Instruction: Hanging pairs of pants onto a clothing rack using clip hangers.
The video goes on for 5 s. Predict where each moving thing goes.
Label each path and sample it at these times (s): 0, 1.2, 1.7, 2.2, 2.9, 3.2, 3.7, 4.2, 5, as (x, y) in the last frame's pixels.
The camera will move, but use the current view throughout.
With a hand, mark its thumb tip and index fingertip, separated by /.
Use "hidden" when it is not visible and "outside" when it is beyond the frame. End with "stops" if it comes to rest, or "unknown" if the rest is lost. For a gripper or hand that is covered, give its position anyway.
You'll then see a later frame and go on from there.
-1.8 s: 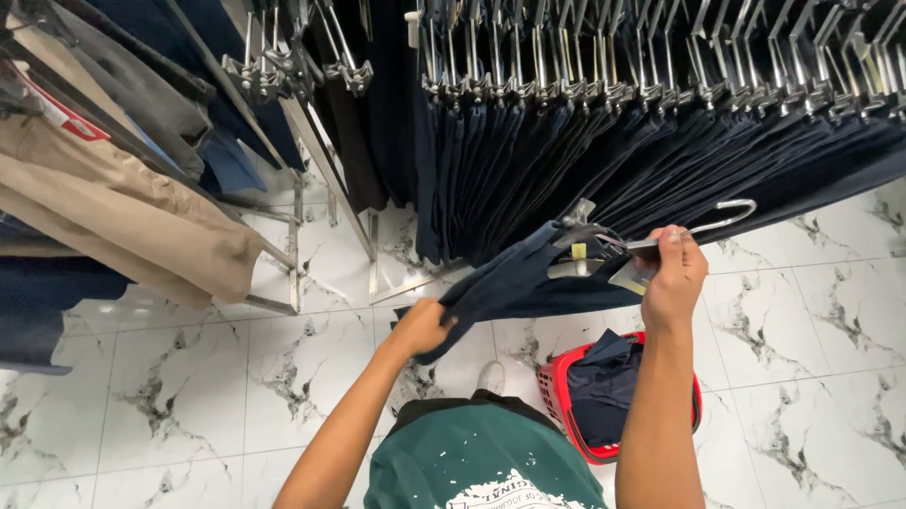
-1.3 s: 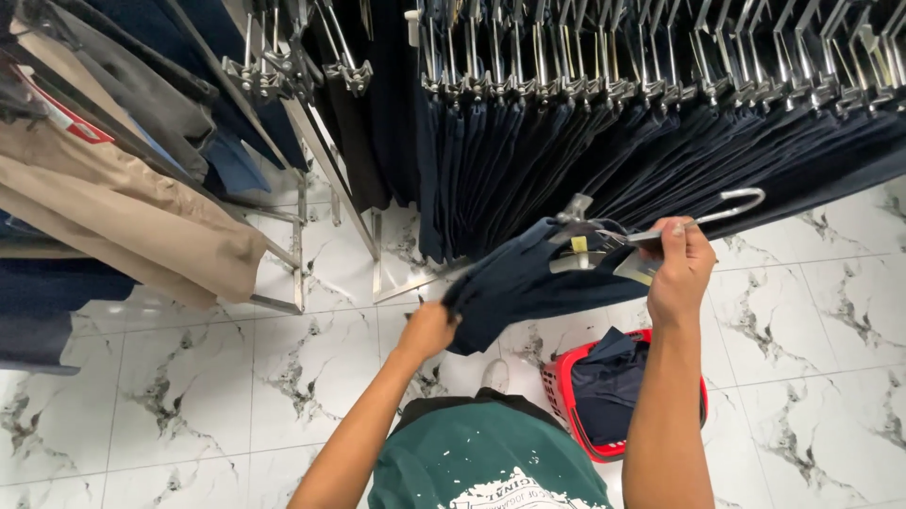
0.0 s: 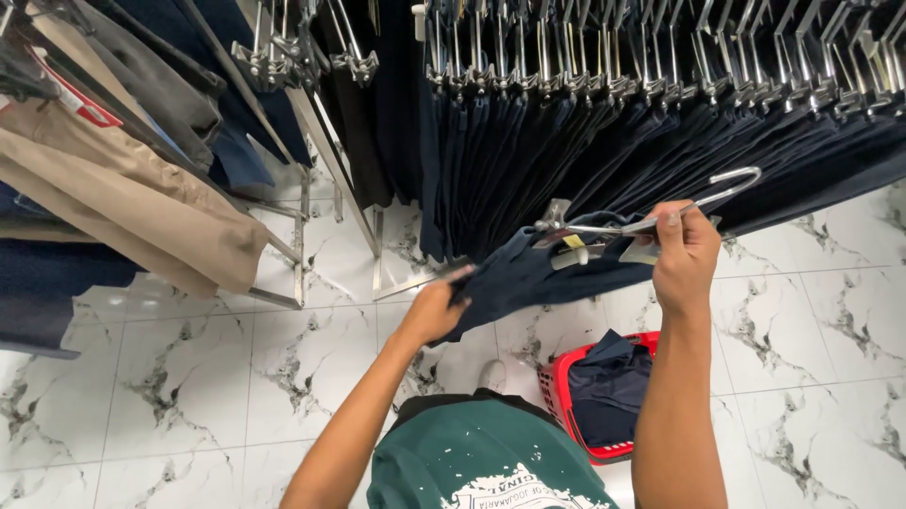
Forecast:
navy pants on a metal clip hanger: (545, 269) (534, 282) (521, 271) (521, 281) (563, 262) (527, 265) (523, 274) (539, 270) (530, 275)
left hand: (471, 300)/(475, 266) (454, 283)/(461, 258) (445, 285)/(439, 307) (451, 291)/(454, 294) (461, 307)/(460, 312) (431, 282)/(430, 290) (429, 314)/(429, 300) (433, 320)/(436, 310) (435, 306)/(439, 297)
right hand: (671, 203)/(644, 225) (622, 218)/(607, 240) (597, 228)/(593, 241) (587, 238)/(581, 249) (693, 205)/(670, 224) (612, 246)/(616, 225) (557, 257)/(555, 233) (583, 257)/(580, 232) (565, 252)/(562, 228)

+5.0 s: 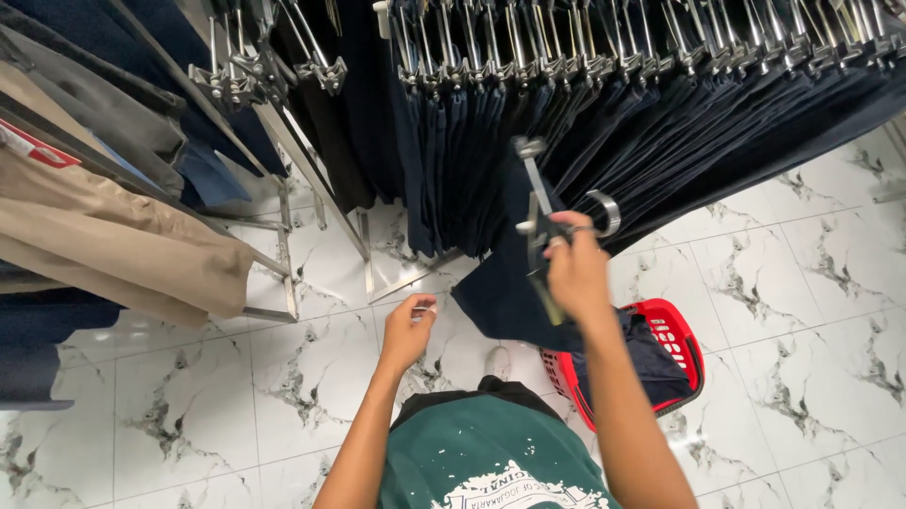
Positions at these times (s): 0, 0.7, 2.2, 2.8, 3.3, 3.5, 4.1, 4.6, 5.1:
navy pants on a metal clip hanger: (527, 269) (526, 278) (502, 275) (423, 276) (445, 274) (422, 279) (417, 290) (422, 296) (388, 284)
left hand: (434, 309)/(436, 300) (441, 318)/(444, 310) (406, 319)/(411, 309) (428, 253)/(420, 222) (472, 243)/(455, 217) (404, 251)/(392, 228) (375, 264)/(365, 247) (410, 266)/(394, 242) (416, 259)/(399, 228)
right hand: (559, 243)/(554, 219) (558, 254)/(553, 231) (553, 250)/(554, 225) (441, 290)/(444, 252) (544, 294)/(539, 269) (575, 293)/(569, 269) (571, 301)/(564, 279) (538, 304)/(530, 281) (465, 331)/(462, 284)

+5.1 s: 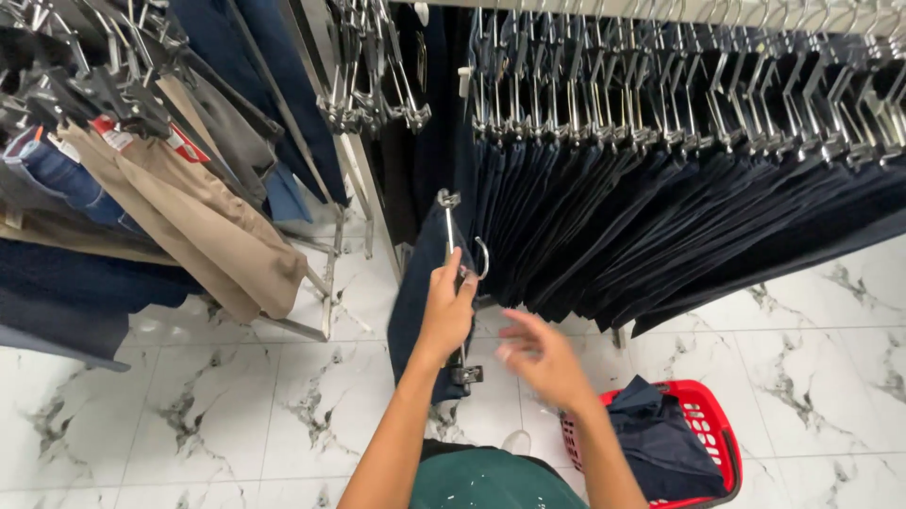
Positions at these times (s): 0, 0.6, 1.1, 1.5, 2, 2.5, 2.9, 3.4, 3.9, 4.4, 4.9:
navy pants on a metal clip hanger: (436, 300) (446, 263) (456, 208) (453, 146) (456, 126) (458, 135) (464, 142) (464, 140) (473, 122) stops
left hand: (467, 279)/(455, 252) (448, 226)/(449, 205) (417, 231)/(423, 205) (425, 183)/(428, 165) (443, 119)/(444, 112) (443, 121)/(430, 100) (437, 113)/(426, 97) (439, 128)/(406, 113) (469, 163)/(448, 127) (473, 149)/(462, 90) (476, 148)/(468, 82)
right hand: (501, 352)/(504, 309) (444, 320)/(445, 280) (452, 232)/(456, 194) (450, 142)/(453, 103) (447, 123)/(460, 94) (455, 135)/(451, 112) (455, 126)/(459, 109) (451, 125)/(457, 104) (454, 135)/(459, 117) (486, 137)/(489, 121) (485, 129)/(492, 105)

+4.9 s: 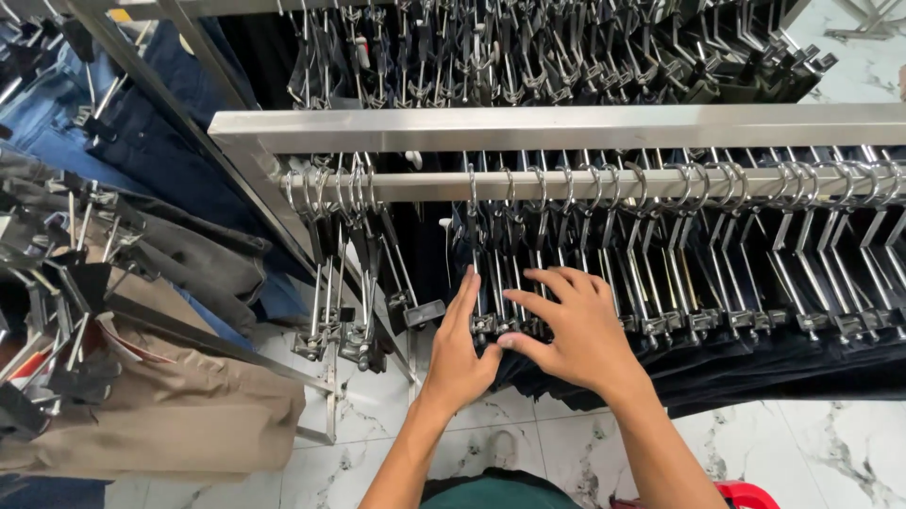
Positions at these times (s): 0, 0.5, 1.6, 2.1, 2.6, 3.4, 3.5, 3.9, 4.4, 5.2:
navy pants on a metal clip hanger: (470, 266) (470, 266) (470, 266) (470, 266) (470, 266) (470, 266) (470, 266) (486, 279) (480, 301) (480, 329)
left hand: (493, 346)/(477, 273) (490, 340)/(483, 274) (538, 341)/(517, 270) (540, 343)/(509, 279) (532, 333)/(520, 303) (528, 341)/(508, 293) (529, 343)/(505, 294) (488, 356)/(487, 334) (482, 370)/(484, 351) (503, 464)/(499, 481)
right hand: (503, 337)/(508, 297) (497, 281)/(496, 267) (528, 272)/(524, 249) (520, 204)/(570, 172) (508, 212)/(542, 165) (518, 354)/(518, 326) (515, 382)/(517, 370) (506, 367)/(532, 352) (526, 361)/(526, 385) (501, 471)/(484, 464)

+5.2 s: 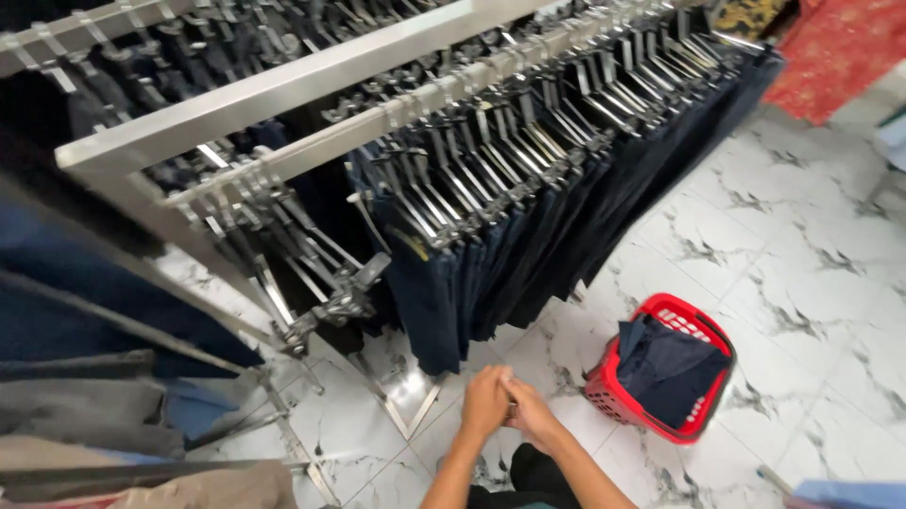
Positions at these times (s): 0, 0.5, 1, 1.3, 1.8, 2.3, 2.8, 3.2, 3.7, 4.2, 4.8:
loose navy pants with tags: (668, 370) (668, 370) (668, 370) (668, 370) (668, 370) (668, 370) (668, 370) (668, 370) (668, 370) (662, 374) (693, 369)
right hand: (503, 377)/(487, 385) outside outside outside (743, 478)/(730, 474) (658, 421)/(657, 421) (656, 419)/(656, 423) (681, 376)/(694, 369) (686, 359)/(712, 347) (678, 359)/(686, 361) (710, 362)/(717, 367)

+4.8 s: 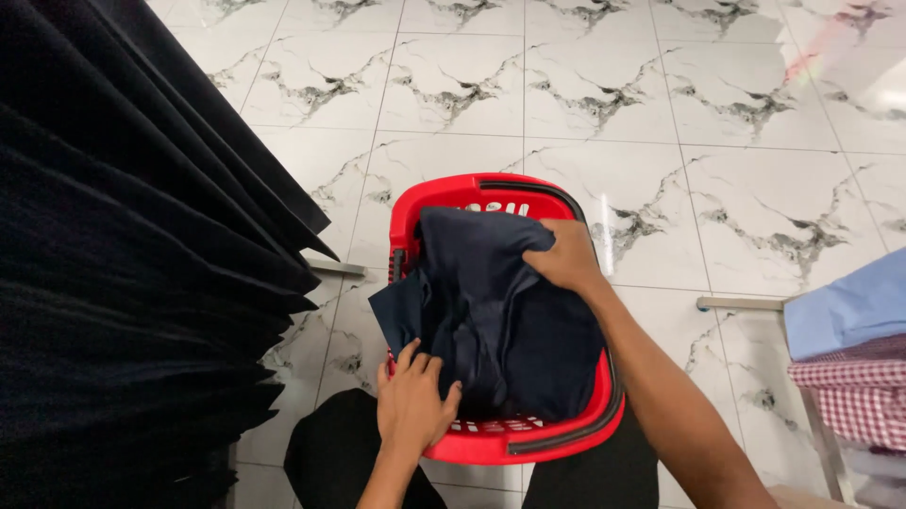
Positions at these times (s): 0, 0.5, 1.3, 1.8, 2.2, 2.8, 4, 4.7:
loose navy pants with tags: (503, 308) (498, 311) (503, 340) (493, 340) (495, 330) (490, 319) (475, 329) (488, 325)
left hand: (457, 384)/(440, 368) (450, 385)/(424, 348) (450, 412)/(461, 385) (446, 408)/(462, 382) (446, 399)/(473, 364) (497, 366)/(445, 313) (472, 358)/(454, 322) (448, 355)/(437, 318)
right hand: (532, 252)/(548, 252) (531, 389)/(526, 383) (561, 339)/(625, 311) (533, 346)/(584, 312) (546, 319)/(572, 308) (488, 397)/(472, 386) (487, 386)/(498, 369) (544, 343)/(539, 324)

